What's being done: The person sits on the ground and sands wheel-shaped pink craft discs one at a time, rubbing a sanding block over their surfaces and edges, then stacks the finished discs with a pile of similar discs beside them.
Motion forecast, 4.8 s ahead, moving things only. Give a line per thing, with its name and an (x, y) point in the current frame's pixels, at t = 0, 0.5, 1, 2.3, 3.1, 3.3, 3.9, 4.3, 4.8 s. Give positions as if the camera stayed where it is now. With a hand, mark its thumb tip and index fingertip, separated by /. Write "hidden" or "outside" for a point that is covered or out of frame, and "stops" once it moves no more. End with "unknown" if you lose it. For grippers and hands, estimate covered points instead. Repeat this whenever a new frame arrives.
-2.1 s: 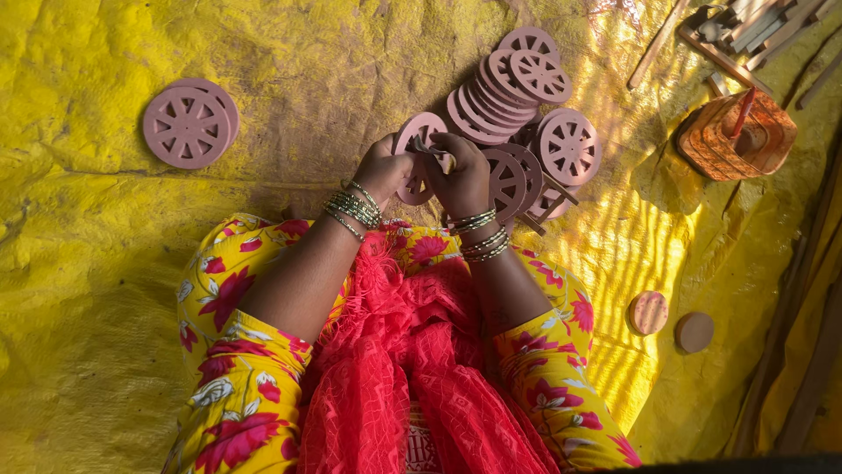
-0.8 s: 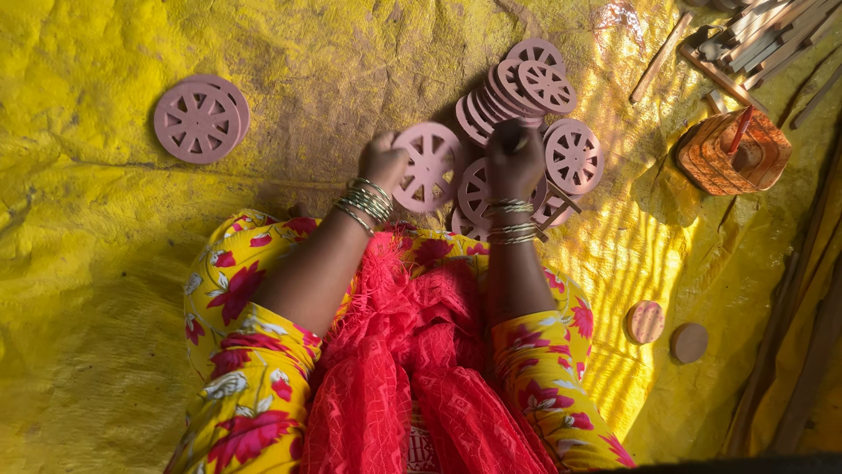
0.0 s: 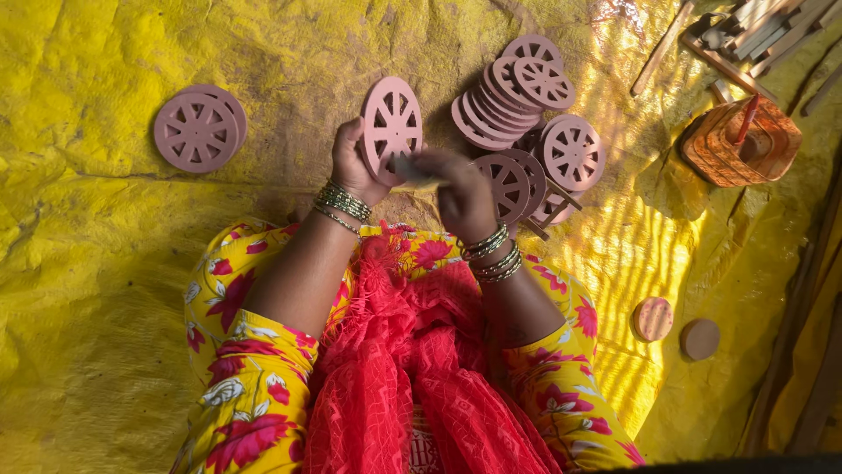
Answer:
pink spoked wheel disc: (392, 130) (414, 156) (418, 160) (425, 160) (420, 163) (421, 177) (406, 147) (422, 161) (409, 147)
dark folded sandpaper piece: (410, 169) (418, 155) (431, 149) (440, 166) (431, 184) (425, 190) (453, 161) (472, 142) (469, 143)
left hand: (353, 116)/(395, 106) (395, 135)/(430, 133) (392, 138)/(427, 133) (421, 140)/(443, 169) (407, 136)/(436, 146) (425, 150)/(450, 158) (389, 124)/(420, 131) (408, 142)/(440, 146) (406, 122)/(414, 103)
right hand: (448, 183)/(420, 162) (424, 179)/(413, 140) (425, 177)/(425, 132) (428, 167)/(444, 168) (427, 203)/(421, 149) (426, 209)/(423, 176) (441, 164)/(444, 127) (452, 150)/(485, 122) (463, 146)/(470, 126)

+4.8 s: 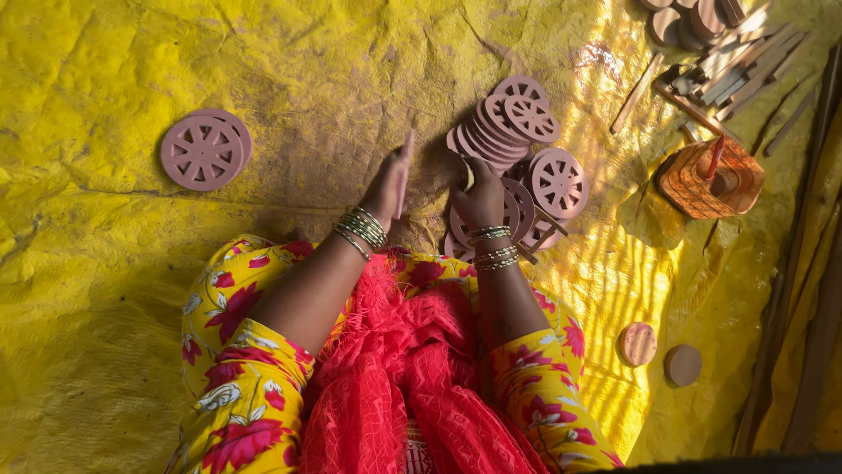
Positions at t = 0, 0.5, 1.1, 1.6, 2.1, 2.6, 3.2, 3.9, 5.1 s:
pink spoked wheel disc: (404, 174) (394, 157) (398, 162) (403, 182) (401, 179) (397, 165) (383, 147) (408, 162) (406, 163)
dark folded sandpaper piece: (462, 172) (438, 173) (426, 195) (415, 203) (410, 209) (413, 186) (386, 212) (421, 195) (420, 198)
left hand: (402, 150)/(410, 133) (366, 135)/(401, 136) (376, 140)/(409, 147) (402, 159)/(416, 165) (399, 153)/(409, 154) (374, 143)/(405, 147) (350, 140)/(385, 130) (382, 168)/(416, 154) (379, 161)/(409, 155)
right hand: (456, 175)/(463, 156) (438, 184)/(436, 157) (431, 208)/(419, 175) (422, 227)/(410, 183) (411, 217)/(405, 177) (422, 202)/(411, 165) (398, 232)/(383, 184) (405, 212)/(404, 215) (410, 203)/(414, 195)

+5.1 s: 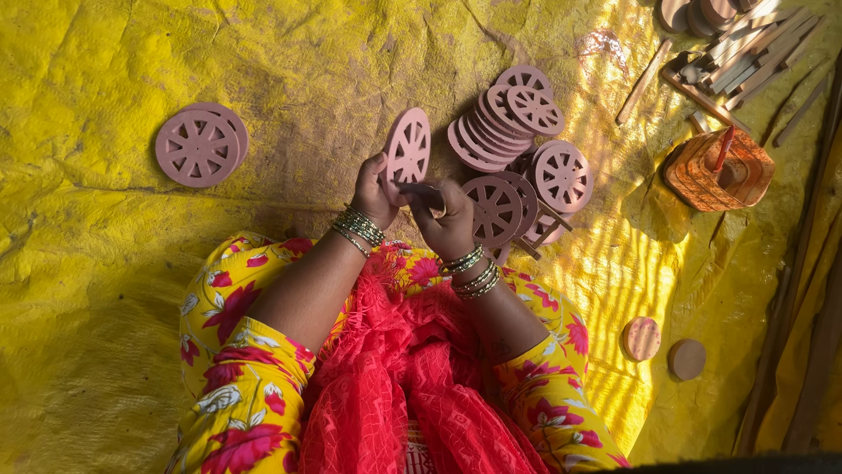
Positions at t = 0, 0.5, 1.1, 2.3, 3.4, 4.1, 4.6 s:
pink spoked wheel disc: (407, 155) (419, 168) (430, 179) (416, 146) (406, 145) (405, 146) (412, 159)
dark folded sandpaper piece: (421, 192) (432, 198) (451, 177) (420, 204) (432, 186) (434, 179) (445, 172)
left hand: (378, 154)/(409, 148) (390, 158)/(422, 155) (412, 152)/(442, 159) (414, 165)/(419, 120) (410, 176)/(401, 124) (394, 154)/(398, 131) (407, 171)/(405, 152)
right hand: (411, 197)/(414, 190) (414, 191)/(426, 186) (431, 181)/(438, 176) (411, 208)/(409, 197) (417, 192)/(429, 176) (421, 181)/(437, 176) (433, 172)/(451, 174)

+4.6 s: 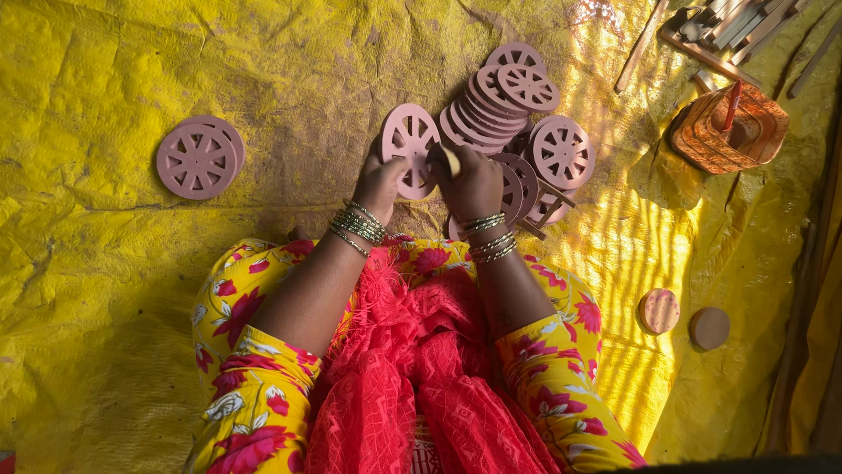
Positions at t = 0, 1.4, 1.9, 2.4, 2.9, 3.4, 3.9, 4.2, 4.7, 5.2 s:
pink spoked wheel disc: (410, 151) (423, 202) (418, 201) (414, 198) (422, 194) (432, 184) (422, 176) (429, 167) (426, 160) (418, 160)
dark folded sandpaper piece: (443, 161) (451, 175) (442, 169) (437, 168) (440, 167) (456, 153) (447, 153) (453, 154) (457, 145) (438, 155)
left hand: (406, 163)/(402, 144) (432, 200)/(424, 167) (421, 174)/(424, 158) (416, 166)/(422, 164) (419, 163)/(424, 176) (423, 156)/(427, 171) (411, 147)/(419, 153) (426, 157)/(434, 142) (422, 153)/(433, 138) (414, 147)/(426, 143)
right hand: (432, 162)/(450, 162) (442, 183)/(444, 161) (428, 189)/(437, 160) (425, 171)/(434, 157) (432, 168)/(441, 157) (443, 156)/(462, 150) (443, 155)/(449, 145) (447, 150)/(454, 140) (448, 151)/(455, 140) (432, 161)/(440, 149)

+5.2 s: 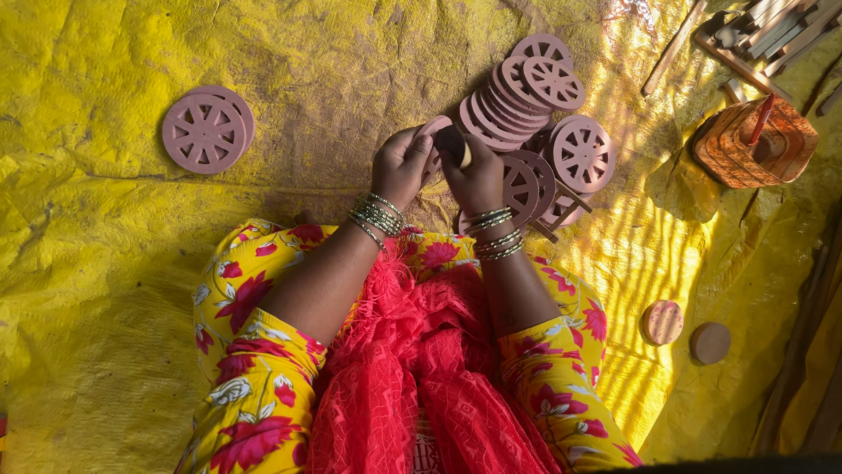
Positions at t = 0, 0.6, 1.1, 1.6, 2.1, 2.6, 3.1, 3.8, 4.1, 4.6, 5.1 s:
pink spoked wheel disc: (432, 149) (429, 154) (434, 154) (439, 142) (442, 142) (438, 140) (439, 139) (428, 136) (434, 124) (451, 108) (458, 108)
dark folded sandpaper piece: (453, 145) (487, 136) (478, 134) (477, 133) (476, 134) (477, 134) (480, 134) (461, 146) (476, 150) (500, 137) (519, 122)
left hand: (429, 135)/(441, 132) (418, 128)/(425, 124) (428, 130)/(435, 121) (437, 139)/(446, 120) (438, 142)/(445, 120) (430, 134)/(434, 116) (424, 134)/(428, 115) (405, 119)/(416, 113) (408, 113)/(416, 102) (423, 118)/(429, 88) (447, 143)/(459, 127)
right hand: (445, 151)/(455, 138) (473, 135)/(488, 135) (465, 138)/(478, 133) (460, 142)/(466, 137) (457, 143)/(463, 143) (460, 144)/(463, 142) (458, 139)/(464, 135) (451, 152)/(460, 142) (463, 149)/(477, 143) (495, 127)/(508, 128) (500, 123)/(513, 110)

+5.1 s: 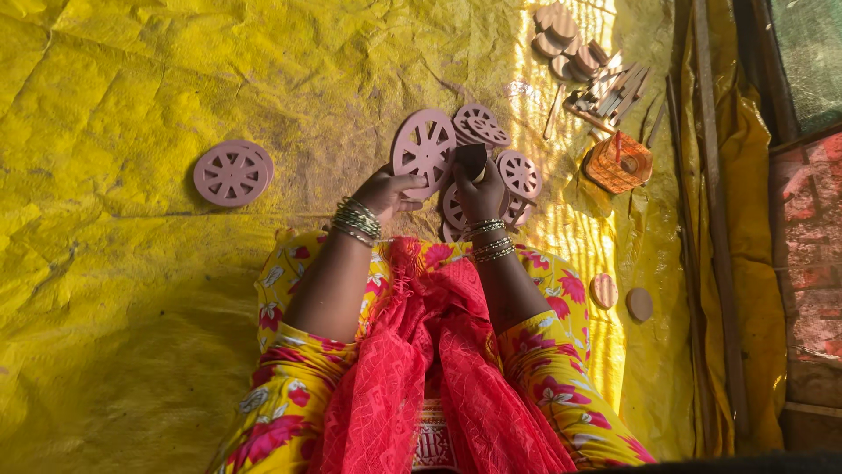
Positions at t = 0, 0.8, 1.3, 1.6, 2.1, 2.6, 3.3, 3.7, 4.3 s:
pink spoked wheel disc: (424, 154) (426, 189) (417, 196) (401, 183) (406, 188) (397, 183) (396, 188) (377, 172) (392, 182)
dark folded sandpaper piece: (470, 161) (449, 196) (441, 193) (457, 181) (435, 193) (427, 199) (409, 211) (409, 215) (416, 200)
left hand: (420, 180)/(425, 169) (411, 214)/(422, 179) (401, 224)/(421, 188) (393, 210)/(399, 179) (394, 216)/(402, 185) (381, 212)/(392, 177) (386, 209)/(395, 190) (368, 199)/(375, 177) (382, 209)/(390, 188)
right hand: (456, 162)/(464, 153) (441, 191)/(445, 190) (428, 197)/(425, 202) (442, 184)/(444, 190) (435, 194)/(436, 183) (435, 201)/(430, 193) (415, 219)/(414, 180) (413, 222)/(414, 208) (414, 201)/(416, 192)

